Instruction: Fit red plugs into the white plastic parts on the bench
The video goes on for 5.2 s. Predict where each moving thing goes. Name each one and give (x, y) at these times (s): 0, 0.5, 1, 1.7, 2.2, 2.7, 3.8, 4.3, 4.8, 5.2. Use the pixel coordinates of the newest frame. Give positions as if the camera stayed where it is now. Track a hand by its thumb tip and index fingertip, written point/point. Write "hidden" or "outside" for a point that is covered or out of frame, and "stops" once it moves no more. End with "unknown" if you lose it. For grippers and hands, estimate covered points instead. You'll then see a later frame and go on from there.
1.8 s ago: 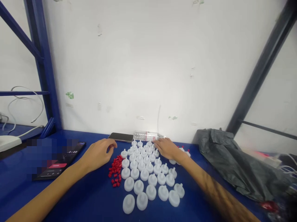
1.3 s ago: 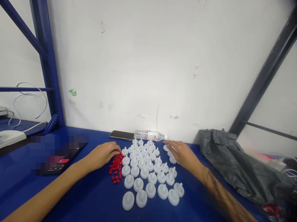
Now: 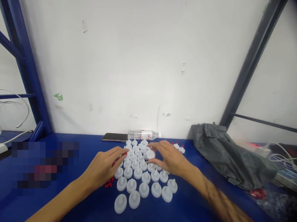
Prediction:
white plastic part: (150, 154) (141, 164) (141, 162) (138, 165) (163, 139) (161, 149) hidden hidden hidden (161, 152)
small red plug: (126, 152) hidden hidden hidden (160, 138) (159, 146) hidden hidden hidden (163, 149)
white plastic part: hidden hidden hidden hidden (151, 151) (151, 151) (151, 151) (153, 148) (141, 160) (138, 163)
small red plug: hidden hidden hidden hidden hidden hidden (112, 150) (120, 147) hidden hidden
left hand: (122, 154)/(129, 153) (122, 165)/(139, 161) (124, 164)/(138, 157) (126, 162)/(132, 168) (108, 145)/(113, 146) (114, 151)/(114, 156) (113, 150)/(113, 155) (119, 149)/(122, 148) (124, 160)/(136, 157) (121, 163)/(138, 159)
right hand: (147, 159)/(145, 148) (135, 173)/(135, 169) (136, 166)/(136, 158) (135, 170)/(129, 163) (162, 140)/(157, 137) (160, 146)/(158, 148) (153, 154)/(147, 152) (151, 152)/(149, 149) (142, 166)/(137, 165) (142, 171)/(134, 171)

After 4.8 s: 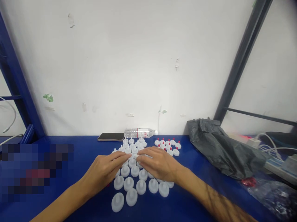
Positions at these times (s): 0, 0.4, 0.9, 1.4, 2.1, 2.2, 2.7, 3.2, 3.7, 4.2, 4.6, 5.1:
white plastic part: (137, 158) (135, 162) (136, 162) (136, 160) (133, 163) (133, 160) (153, 141) (151, 148) stops
small red plug: hidden hidden hidden (130, 160) (129, 162) (129, 158) (152, 137) (150, 144) hidden hidden hidden hidden
white plastic part: hidden hidden hidden hidden hidden hidden (143, 144) (143, 144) (143, 144) (143, 144) (144, 145) (144, 150)
small red plug: hidden hidden hidden hidden hidden hidden hidden hidden hidden hidden (108, 150) (120, 148)
left hand: (120, 159)/(132, 156) (117, 163)/(134, 157) (115, 165)/(134, 159) (122, 160)/(130, 160) (119, 163)/(129, 166) (120, 159)/(129, 161) (107, 150)/(111, 154) (108, 152)/(110, 156) (109, 153)/(110, 159) (110, 155)/(111, 159) (110, 149)/(110, 154) (116, 149)/(122, 148)
right hand: (138, 164)/(133, 163) (138, 169)/(131, 169) (139, 167)/(132, 169) (138, 166)/(134, 167) (134, 168)/(132, 174) (137, 163)/(131, 169) (157, 144)/(149, 141) (157, 151)/(147, 148) (157, 145)/(151, 148) (146, 146)/(141, 143) (145, 147)/(141, 146) (143, 151)/(139, 150)

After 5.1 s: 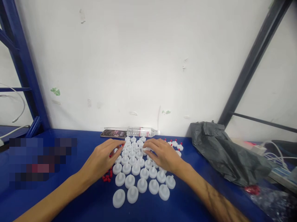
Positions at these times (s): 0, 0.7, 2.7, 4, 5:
white plastic part: (147, 149) (140, 157) (135, 160) (179, 137) (176, 146)
small red plug: (123, 145) hidden hidden (178, 133) (175, 142)
left hand: (119, 146)/(125, 145) (121, 157)/(133, 154) unknown
right hand: (145, 149)/(142, 149) (135, 162)/(133, 159) (135, 166)/(130, 169) (176, 134)/(173, 135) (176, 142)/(174, 144)

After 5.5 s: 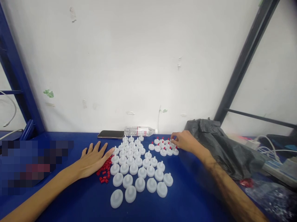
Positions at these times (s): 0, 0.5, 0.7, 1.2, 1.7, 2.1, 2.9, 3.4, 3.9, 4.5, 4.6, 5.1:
white plastic part: (154, 162) (154, 162) (154, 162) (154, 162) (153, 161) (153, 161) (154, 161) (154, 160) (150, 152) (141, 157) (140, 159) (139, 160)
small red plug: hidden hidden hidden hidden hidden hidden hidden (107, 148) (114, 144) (130, 158) (132, 159) (133, 160)
right hand: (173, 140)/(171, 141) (162, 138)/(158, 138) (154, 144)/(153, 146) (148, 162)/(154, 159) (151, 167)/(151, 163) (153, 164)/(152, 163) (154, 166)/(151, 161) (154, 163)/(152, 160) (148, 155)/(145, 150) (138, 164)/(136, 155) (136, 164)/(135, 156) (135, 166)/(132, 158)

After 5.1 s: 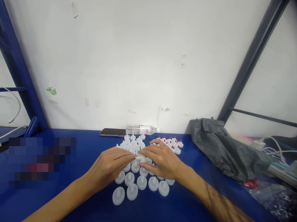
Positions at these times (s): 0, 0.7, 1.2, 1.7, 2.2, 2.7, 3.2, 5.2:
white plastic part: (141, 158) (137, 163) (140, 158) (162, 143) (157, 154) (157, 154) hidden hidden
small red plug: (135, 158) (135, 158) (136, 157) (157, 140) (158, 149) hidden hidden hidden
left hand: (126, 158)/(136, 160) (124, 163)/(131, 168) (125, 156)/(132, 159) (113, 140)/(115, 144) (113, 149)/(113, 154) (113, 151)/(114, 155) (114, 151)/(118, 155) (113, 153)/(112, 156)
right hand: (137, 165)/(134, 156) (136, 169)/(130, 158) (140, 160)/(134, 155) (155, 142)/(156, 143) (155, 151)/(156, 152) (148, 157)/(146, 154) (149, 156)/(144, 157) (150, 150)/(149, 156)

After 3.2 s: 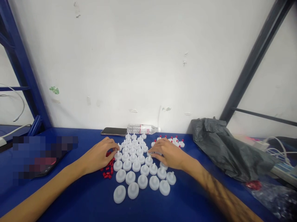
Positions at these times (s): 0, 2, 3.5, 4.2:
white plastic part: (150, 152) (152, 151) (145, 147) (140, 151)
small red plug: hidden (111, 150) (130, 137) (134, 149)
left hand: (116, 150)/(119, 153) (114, 152)/(113, 154) (127, 135)/(130, 137) (131, 150)/(136, 151)
right hand: (150, 155)/(145, 156) (152, 150)/(150, 155) (147, 152)/(141, 149) (142, 157)/(140, 156)

